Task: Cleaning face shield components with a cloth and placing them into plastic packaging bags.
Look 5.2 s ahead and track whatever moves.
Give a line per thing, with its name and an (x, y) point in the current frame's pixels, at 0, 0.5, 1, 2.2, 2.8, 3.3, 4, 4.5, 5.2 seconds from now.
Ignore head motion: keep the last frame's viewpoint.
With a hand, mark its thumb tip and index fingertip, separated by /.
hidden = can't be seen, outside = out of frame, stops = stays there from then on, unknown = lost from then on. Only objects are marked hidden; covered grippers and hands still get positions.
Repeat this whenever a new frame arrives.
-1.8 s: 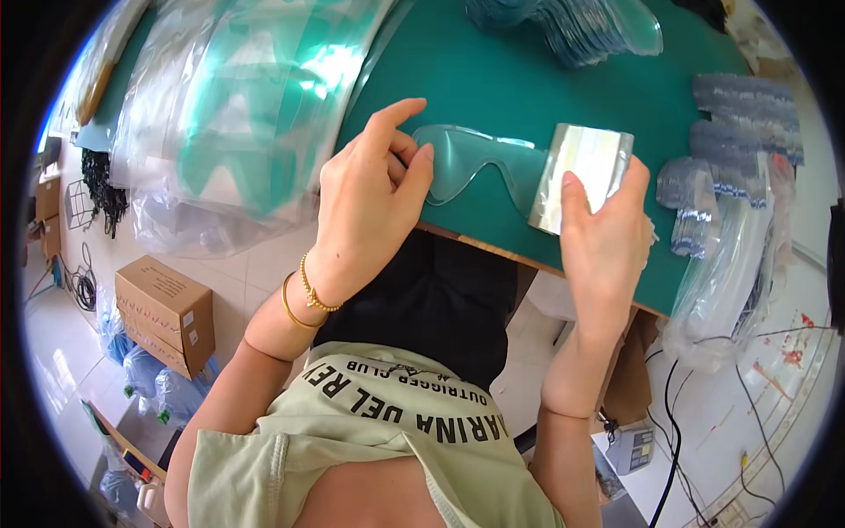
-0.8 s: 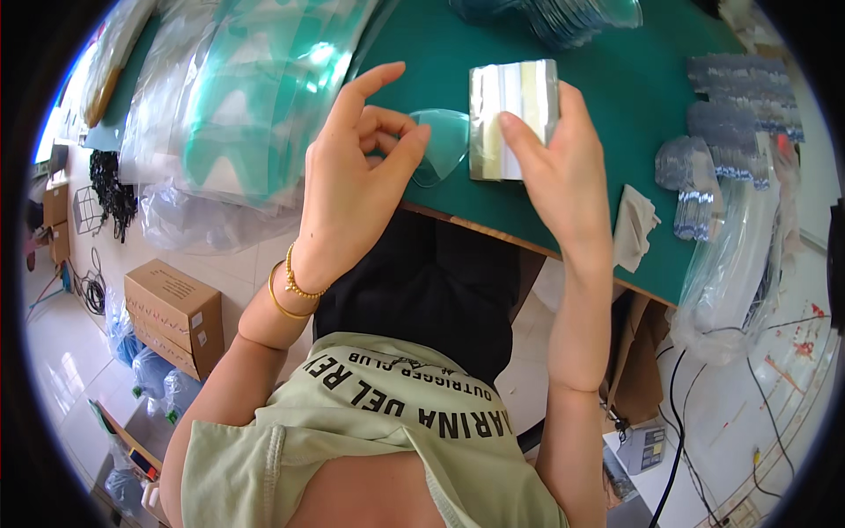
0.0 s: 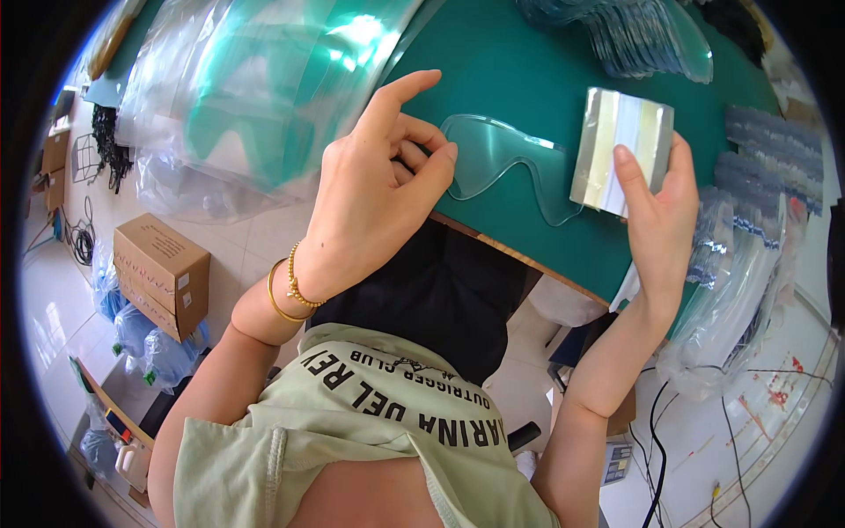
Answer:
taped rectangular squeegee card: (622, 152) (579, 132) (561, 124) (660, 153) stops
white cleaning cloth: (626, 288) (626, 288) (626, 288) (626, 288) (626, 288) (576, 236) (597, 234) hidden hidden
clear goggle lens: (515, 150) (515, 150) (515, 150) (707, 59) (680, 8) hidden hidden hidden hidden
clear goggle lens: hidden hidden hidden (703, 205) (523, 158) (522, 162) (536, 162) (539, 174) (539, 174)
clear plastic backing sheet: (284, 86) (284, 86) (284, 86) (284, 86) (284, 86) (284, 86) (284, 86) (330, 15) (227, 55)
left hand: (441, 156)/(430, 85) (445, 154)/(431, 89) (445, 158)/(435, 90) (638, 19)/outside (544, 110)/(573, 59) (467, 201)/(481, 121) (468, 198)/(482, 119) outside unknown
right hand: (622, 141)/(636, 125) (577, 123)/(596, 102) (548, 118)/(571, 95) (727, 249)/(739, 235) (565, 180)/(580, 148) (592, 214)/(598, 200) (611, 218)/(615, 219) (676, 188)/(678, 173) outside

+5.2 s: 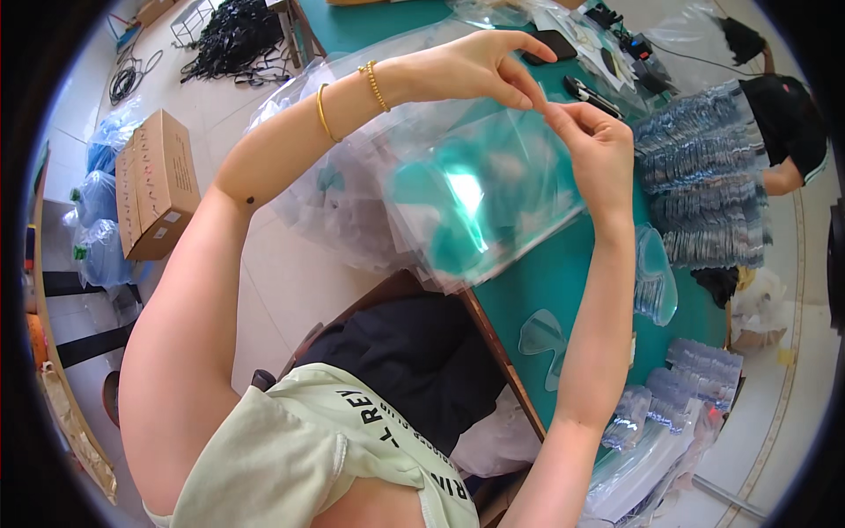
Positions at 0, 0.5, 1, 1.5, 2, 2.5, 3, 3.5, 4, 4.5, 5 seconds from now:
taped rectangular squeegee card: (617, 358) (617, 358) (617, 358) (617, 358) (617, 358) (617, 358) (617, 358) (617, 358) (617, 358) (611, 352) (602, 385)
goggle-shaped green film: (528, 139) (656, 176) (598, 335) (553, 349) (551, 348) (551, 346) (550, 346) (547, 346) (558, 345) (551, 352) (555, 344)
clear plastic backing sheet: (469, 165) (435, 96) (419, 84) stops
left hand: (525, 104)/(550, 66) (461, 48)/(465, 7) (572, 315)/(558, 312) (534, 326)/(537, 314) (531, 323)/(548, 296) (526, 319)/(549, 293) (525, 319)/(547, 291) (525, 321)/(545, 292) (533, 316)/(554, 288) (530, 325)/(550, 298) (535, 317)/(553, 291)
right hand: (545, 109)/(545, 117) (699, 165)/(695, 164) (631, 375)/(641, 362) (573, 387)/(563, 391) (567, 388)/(558, 394) (564, 388)/(556, 395) (564, 388)/(554, 395) (560, 387)/(551, 395) (571, 379)/(560, 391) (603, 346)/(623, 376) (596, 384)/(611, 386)

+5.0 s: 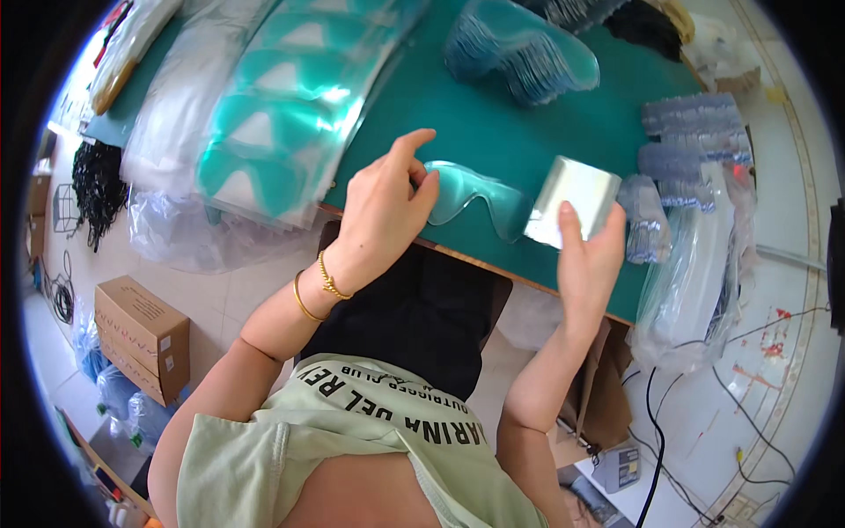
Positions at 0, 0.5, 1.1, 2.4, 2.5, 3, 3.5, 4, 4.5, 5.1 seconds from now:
taped rectangular squeegee card: (573, 202) (574, 227) (552, 229) (528, 178) (508, 178) (475, 180) (466, 181) (489, 180) (590, 167) (590, 167)
clear goggle lens: (478, 190) (478, 190) (478, 190) (478, 190) (478, 190) (478, 190) (478, 190) (478, 190) (480, 195) (592, 119)
goggle-shaped green film: (478, 190) (482, 194) (527, 196) (469, 191) (452, 192) (432, 192) (425, 188) (436, 193) (481, 196) (593, 120)
left hand: (432, 179)/(429, 138) (429, 182)/(428, 138) (510, 207)/(519, 125) (416, 195)/(412, 145) (417, 194)/(413, 147) (421, 195)/(417, 148) (415, 194)/(417, 145) (401, 195)/(399, 153) (411, 207)/(430, 185) (546, 96)/(556, 77)
right hand: (568, 204)/(591, 196) (574, 228)/(587, 218) (549, 231)/(568, 225) (533, 177)/(535, 165) (510, 177)/(517, 164) (477, 186)/(497, 160) (472, 186)/(492, 157) (485, 185)/(500, 174) (623, 170)/(606, 170) (660, 222)/(668, 206)

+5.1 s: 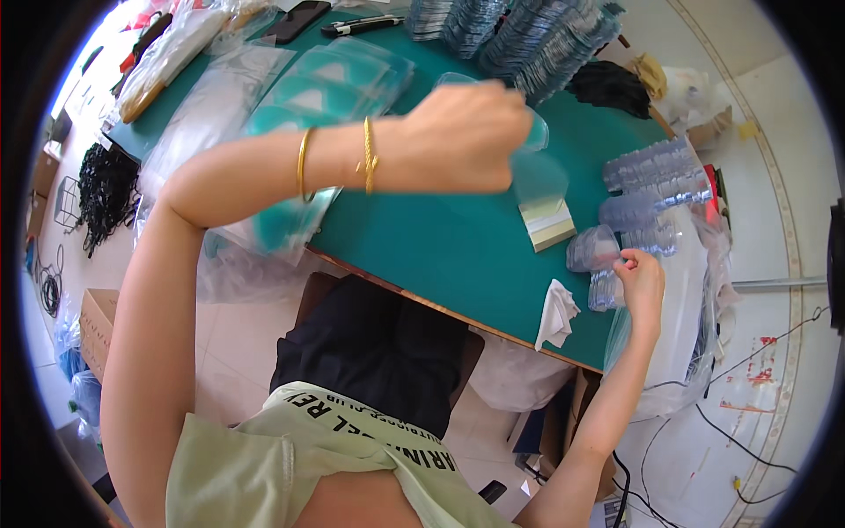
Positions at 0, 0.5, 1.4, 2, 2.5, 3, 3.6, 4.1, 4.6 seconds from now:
white cleaning cloth: (557, 314) (557, 314) (478, 290) (418, 247) (470, 260) (574, 305) stops
clear goggle lens: (533, 172) (499, 109) hidden hidden hidden hidden hidden hidden hidden
clear goggle lens: (595, 246) (597, 246) (430, 252) (403, 260) (426, 244) (435, 248) stops
goggle-shaped green film: (533, 172) (499, 109) hidden hidden hidden hidden hidden hidden hidden
plastic sheet with green films: (323, 112) (323, 112) (323, 112) (323, 112) (323, 112) (292, 148) (277, 163) (276, 159) (271, 165)
left hand: (493, 155)/(502, 138) (430, 128)/(449, 100) (393, 283)/(401, 220) (388, 281)/(396, 230) (393, 273)/(395, 228) (259, 129)/(246, 94) (252, 143)/(251, 141) (243, 147)/(247, 149) (262, 141)/(273, 130)
right hand: (620, 266)/(627, 250) (619, 266)/(628, 250) (489, 281)/(493, 268) (428, 249)/(433, 248) (475, 248)/(481, 248) (593, 274)/(598, 255) (278, 135)/(274, 113) (271, 164)/(285, 113) (273, 109)/(281, 99)

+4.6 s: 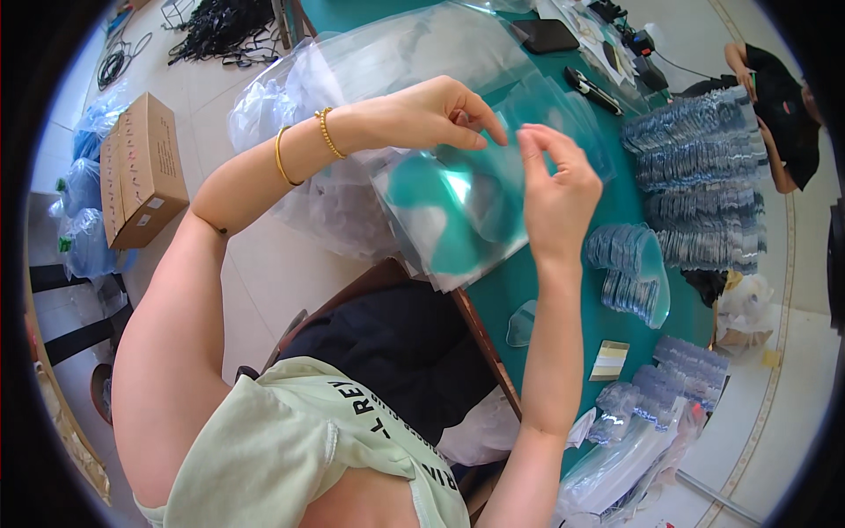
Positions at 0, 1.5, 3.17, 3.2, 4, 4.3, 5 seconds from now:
taped rectangular squeegee card: (610, 360) (610, 360) (610, 360) (610, 360) (607, 337) (591, 371) (577, 367)
goggle-shaped green film: (496, 182) (541, 344) (536, 336) (535, 336) (545, 339) (542, 335) (542, 333)
plastic sheet with green films: (482, 185) (482, 202) stops
left hand: (484, 150)/(495, 144) (518, 323)/(535, 318) (515, 310)/(542, 283) (515, 311)/(542, 284) (521, 310)/(546, 287) stops
right hand: (523, 136)/(530, 130) (562, 387)/(551, 389) (557, 374)/(544, 380) (556, 374)/(543, 381) (600, 331)/(618, 340) (590, 370)/(595, 369) (578, 363)/(576, 360)

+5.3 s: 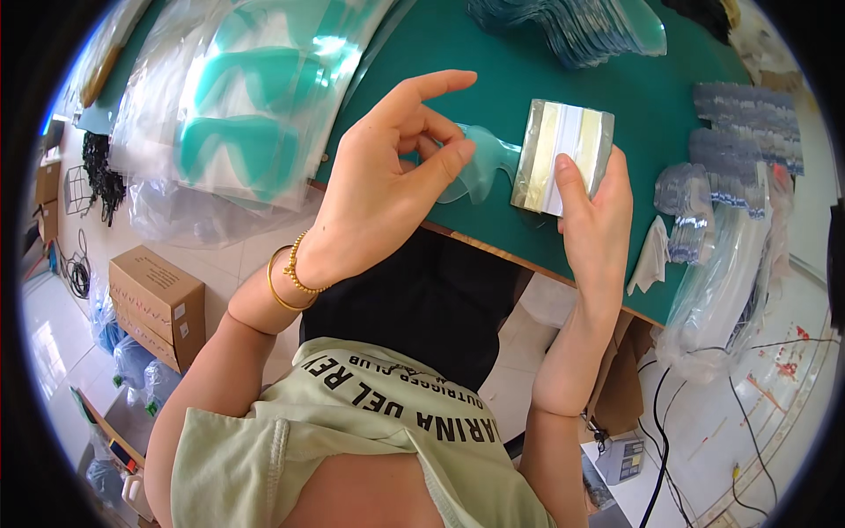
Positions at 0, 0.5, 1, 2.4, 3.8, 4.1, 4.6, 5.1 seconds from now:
taped rectangular squeegee card: (562, 158) (536, 127) (485, 140) (633, 134) stops
white cleaning cloth: (650, 256) (650, 256) (650, 256) (650, 256) (485, 191) (507, 166) (550, 217) (613, 233)
clear goggle lens: (491, 161) (491, 161) (491, 161) (674, 62) hidden hidden hidden hidden
clear goggle lens: hidden hidden hidden (680, 183) (457, 153) (465, 160) (490, 161) (496, 171)
goggle-shaped green film: (483, 156) (460, 159) (460, 159) (671, 60) hidden hidden hidden hidden
left hand: (465, 151)/(465, 86) (416, 176)/(425, 108) (400, 178)/(411, 112) (615, 20)/outside (433, 196)/(442, 124) (429, 199)/(447, 127) (429, 198)/(443, 130) (438, 196)/(454, 136)
right hand: (564, 150)/(573, 144) (537, 121)/(546, 113) (481, 143)/(494, 127) (705, 213)/(715, 194) (511, 195)/(505, 175) (520, 165)/(522, 154) (554, 213)/(567, 216) (628, 231)/(629, 232)

